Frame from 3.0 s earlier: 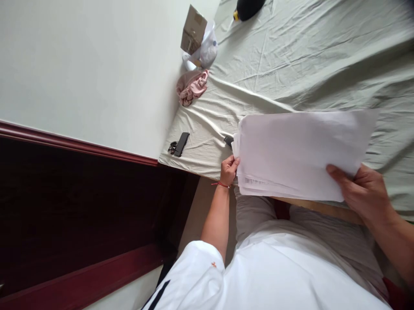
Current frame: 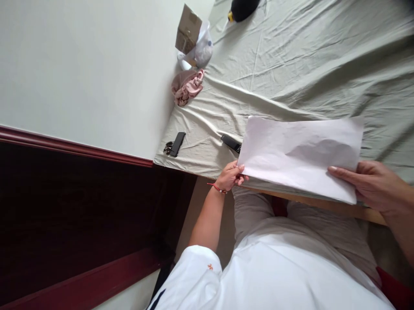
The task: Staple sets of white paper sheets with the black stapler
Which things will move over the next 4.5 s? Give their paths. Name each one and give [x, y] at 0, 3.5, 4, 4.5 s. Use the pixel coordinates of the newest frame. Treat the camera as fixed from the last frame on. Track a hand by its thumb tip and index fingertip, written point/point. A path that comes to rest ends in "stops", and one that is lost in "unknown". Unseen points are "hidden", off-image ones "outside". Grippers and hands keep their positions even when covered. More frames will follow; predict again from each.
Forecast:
stack of white paper sheets: [299, 158] [289, 159] [291, 154] [304, 145]
left hand: [248, 165]/[246, 168] [220, 160]/[229, 157] [236, 160]/[234, 168] [242, 164]/[239, 170]
right hand: [324, 171]/[342, 179] [320, 173]/[329, 181] [324, 167]/[321, 162] [335, 159]/[334, 158]

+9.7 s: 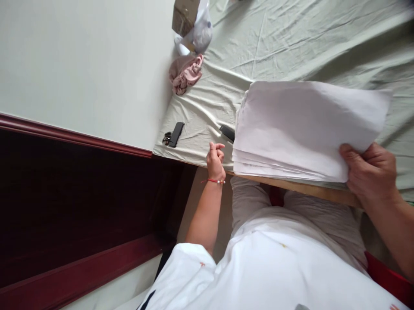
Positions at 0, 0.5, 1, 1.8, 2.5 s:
stack of white paper sheets: [304, 132] [307, 131] [304, 134] [298, 138] [310, 106]
left hand: [209, 139]/[223, 147] [243, 149]/[243, 149] [232, 147]/[238, 147] [237, 149]/[236, 147] [240, 141]/[232, 133]

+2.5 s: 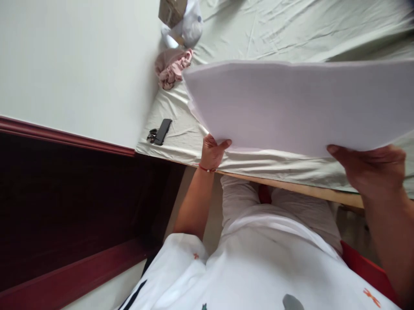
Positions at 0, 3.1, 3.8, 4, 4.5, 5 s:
stack of white paper sheets: [298, 108] [290, 116] [291, 112] [291, 113] [291, 113] [310, 92]
left hand: [231, 140]/[223, 131] [226, 142]/[228, 136] [230, 148]/[230, 127] [230, 148]/[229, 127] [229, 150]/[232, 129] [230, 143]/[221, 131]
right hand: [325, 148]/[335, 151] [313, 122]/[312, 119] [313, 120]/[308, 117] [313, 120]/[307, 119] [313, 120]/[307, 120] [330, 108]/[327, 107]

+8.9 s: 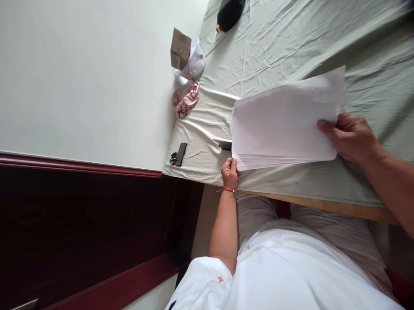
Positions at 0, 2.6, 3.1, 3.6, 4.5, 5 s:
stack of white paper sheets: [287, 124] [282, 134] [293, 121] [294, 118] [286, 121] [290, 118]
left hand: [235, 159]/[236, 164] [245, 163]/[241, 160] [247, 157]/[240, 157] [229, 158]/[229, 156] [233, 159]/[233, 141] [233, 161]/[237, 143]
right hand: [316, 123]/[312, 122] [302, 146]/[307, 145] [312, 132]/[317, 134] [310, 133]/[312, 134] [302, 138]/[303, 141] [303, 136]/[305, 140]

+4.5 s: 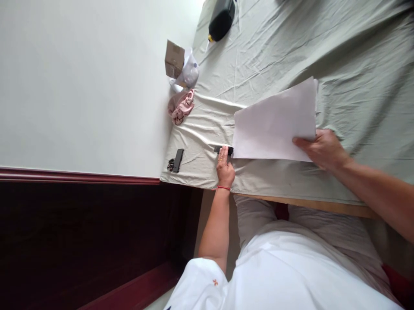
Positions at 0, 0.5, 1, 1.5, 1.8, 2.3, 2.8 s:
stack of white paper sheets: [276, 125] [279, 122] [286, 109] [263, 142] [264, 140] [270, 133] [266, 140]
left hand: [228, 163]/[228, 145] [229, 166]/[231, 147] [231, 166]/[219, 156] [225, 167]/[225, 165] [229, 167]/[228, 168] [230, 166]/[229, 171] [228, 166]/[228, 172]
right hand: [292, 140]/[293, 143] [293, 139]/[295, 142] [300, 129]/[303, 129] [285, 152]/[295, 157] [288, 146]/[293, 150] [294, 138]/[294, 139] [290, 143]/[292, 146]

